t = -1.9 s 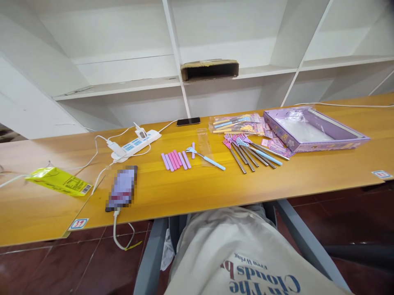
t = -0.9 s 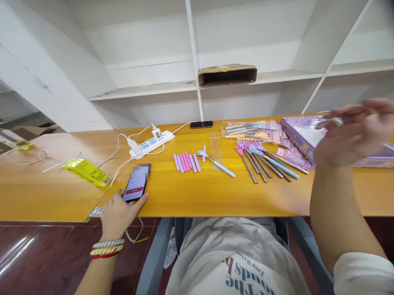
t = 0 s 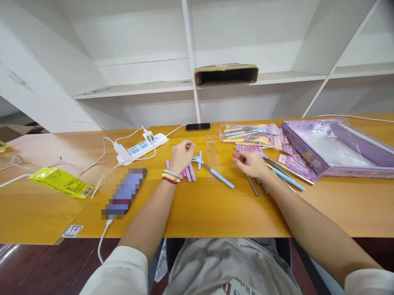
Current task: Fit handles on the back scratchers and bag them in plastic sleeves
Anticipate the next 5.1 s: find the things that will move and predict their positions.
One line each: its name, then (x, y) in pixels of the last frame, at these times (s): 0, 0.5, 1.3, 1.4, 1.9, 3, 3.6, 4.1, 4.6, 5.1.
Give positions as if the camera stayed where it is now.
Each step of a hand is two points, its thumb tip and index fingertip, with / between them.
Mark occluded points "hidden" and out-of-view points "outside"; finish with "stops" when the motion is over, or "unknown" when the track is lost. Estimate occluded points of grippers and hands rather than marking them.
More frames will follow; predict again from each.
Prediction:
blue telescopic back scratcher: (212, 170) (211, 171) (212, 158) (213, 158) (236, 150) (233, 155) (226, 144) (230, 148) (224, 148) (221, 155)
left hand: (194, 146)/(194, 148) (199, 162)/(204, 159) (195, 150)/(193, 142) (196, 150)/(190, 140) (229, 183)/(227, 165) (218, 164)/(216, 162) (186, 149)/(180, 160) unknown
right hand: (235, 160)/(238, 163) (222, 181)/(227, 180) (226, 168)/(224, 167) (227, 166)/(226, 167) (232, 154)/(235, 157) (245, 143)/(243, 150) (273, 129)/(271, 142) (339, 130)/(338, 142) (291, 135)/(287, 139) (258, 146)/(255, 154)

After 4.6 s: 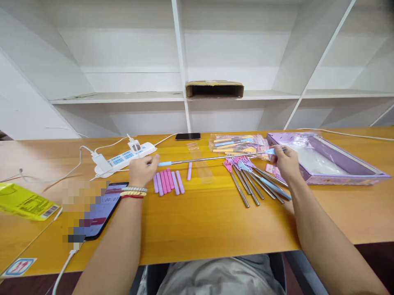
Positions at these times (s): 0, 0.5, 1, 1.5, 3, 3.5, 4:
blue telescopic back scratcher: (214, 158) (211, 165) (219, 170) (260, 134) (212, 153) (206, 154) (203, 163)
left hand: (157, 157)/(151, 171) (192, 170)/(188, 177) (208, 175)/(198, 180) (153, 152)/(152, 163) unknown
right hand: (276, 146)/(273, 150) (246, 156)/(244, 165) (240, 157)/(238, 168) (311, 144)/(306, 150) (322, 143)/(318, 152) (266, 146)/(263, 158) (239, 158)/(238, 169)

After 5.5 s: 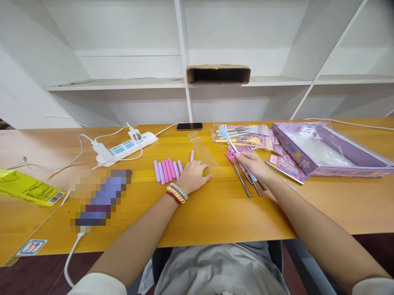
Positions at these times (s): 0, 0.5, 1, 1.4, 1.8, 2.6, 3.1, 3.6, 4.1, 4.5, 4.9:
blue telescopic back scratcher: (234, 148) (223, 154) (224, 152) (245, 147) (234, 149) (221, 163) (220, 165) (221, 164) (220, 166) (223, 164) (217, 165)
clear plastic sleeve: (203, 150) (203, 150) (207, 154) (212, 150) (211, 151) (191, 149) (187, 148) (184, 151) (193, 149) (188, 140) (184, 141)
left hand: (211, 174)/(209, 167) (213, 174)/(212, 174) (221, 182)/(220, 174) (221, 171)/(217, 155) (216, 166)/(213, 158) (197, 151)/(194, 150) (199, 152)/(195, 151) (198, 151)/(199, 153) (198, 152)/(191, 150) (203, 153)/(202, 152) (213, 162)/(216, 162)
right hand: (237, 152)/(237, 161) (229, 166)/(235, 171) (227, 172)/(233, 172) (230, 161)/(240, 161) (225, 167)/(236, 168) (229, 168)/(232, 176) (227, 169)/(229, 179) (227, 168)/(229, 177) (226, 170)/(233, 176) (227, 168)/(232, 174) (224, 172)/(227, 177)

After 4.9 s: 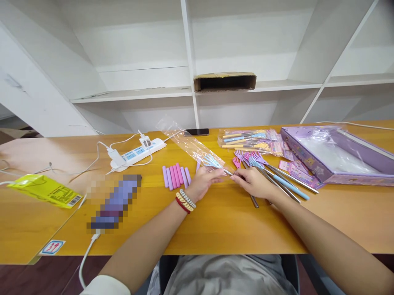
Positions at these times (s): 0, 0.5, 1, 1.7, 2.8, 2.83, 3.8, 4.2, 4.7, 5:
blue telescopic back scratcher: (225, 170) (219, 170) (213, 168) (211, 164) (214, 167) (214, 167) (223, 170) (220, 167) (222, 172) (220, 174)
clear plastic sleeve: (192, 147) (192, 152) (186, 151) (202, 157) (209, 153) (210, 154) (223, 172) (219, 168) (221, 174) (217, 175)
left hand: (221, 168)/(224, 168) (207, 157)/(206, 160) (201, 155)/(202, 158) (218, 164)/(218, 166) (227, 169)/(226, 169) (227, 169)/(226, 169) (235, 187)/(236, 185) (233, 183)/(232, 182) (228, 188)/(224, 186) (221, 190)/(219, 180)
right hand: (232, 178)/(236, 183) (233, 184)/(231, 176) (242, 191)/(229, 176) (233, 187)/(236, 177) (229, 199)/(226, 177) (229, 199)/(226, 178) (234, 197)/(231, 186) (231, 197)/(232, 185) (259, 166)/(255, 164) (275, 157)/(273, 156)

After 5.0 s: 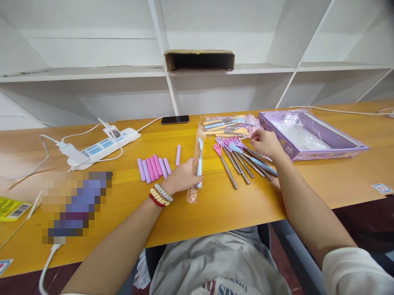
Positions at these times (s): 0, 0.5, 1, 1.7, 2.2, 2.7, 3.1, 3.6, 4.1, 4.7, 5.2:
blue telescopic back scratcher: (200, 162) (198, 165) (201, 165) (205, 162) (205, 160) (206, 157) (205, 158) (212, 142) (207, 151) (210, 151) (206, 175)
clear plastic sleeve: (197, 164) (195, 163) (198, 165) (202, 159) (202, 158) (202, 154) (202, 154) (209, 133) (204, 145) (209, 143) (205, 170)
left hand: (201, 178)/(200, 169) (186, 171)/(194, 166) (193, 187)/(201, 174) (207, 177)/(204, 179) (207, 175)/(203, 177) (207, 171)/(200, 176) (211, 171)/(206, 167) (211, 169)/(211, 158) (213, 179)/(212, 174) (207, 180)/(207, 172) (194, 197)/(196, 192)
right hand: (252, 141)/(251, 141) (211, 191)/(206, 187) (209, 197)/(207, 194) (216, 179)/(217, 180) (210, 175)/(216, 176) (208, 172)/(213, 168) (208, 172)/(212, 167) (209, 170)/(212, 168) (210, 178)/(213, 176) (262, 145)/(262, 144) (259, 149)/(263, 144)

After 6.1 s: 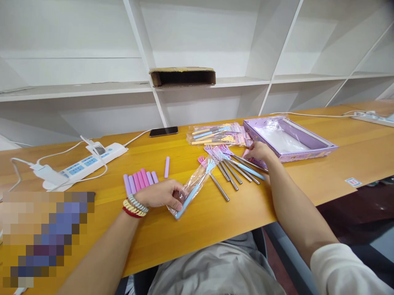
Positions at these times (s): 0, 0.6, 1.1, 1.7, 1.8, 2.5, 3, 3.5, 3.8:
blue telescopic back scratcher: (195, 190) (195, 189) (196, 190) (197, 186) (198, 184) (203, 183) (199, 178) stops
clear plastic sleeve: (192, 186) (193, 184) (194, 185) (197, 179) (197, 178) (204, 175) (203, 168) stops
pink and purple label card: (249, 155) (251, 155) (239, 152) (218, 148) (219, 148) (236, 139) (234, 139) (236, 138) (238, 138)
left hand: (182, 212)/(187, 205) (184, 210)/(185, 205) (184, 210)/(187, 204) (188, 208)/(193, 200) (189, 207)/(195, 197) (184, 202)/(191, 200) (184, 192)/(182, 194) stops
right hand: (246, 158)/(249, 154) (255, 163)/(258, 157) unknown

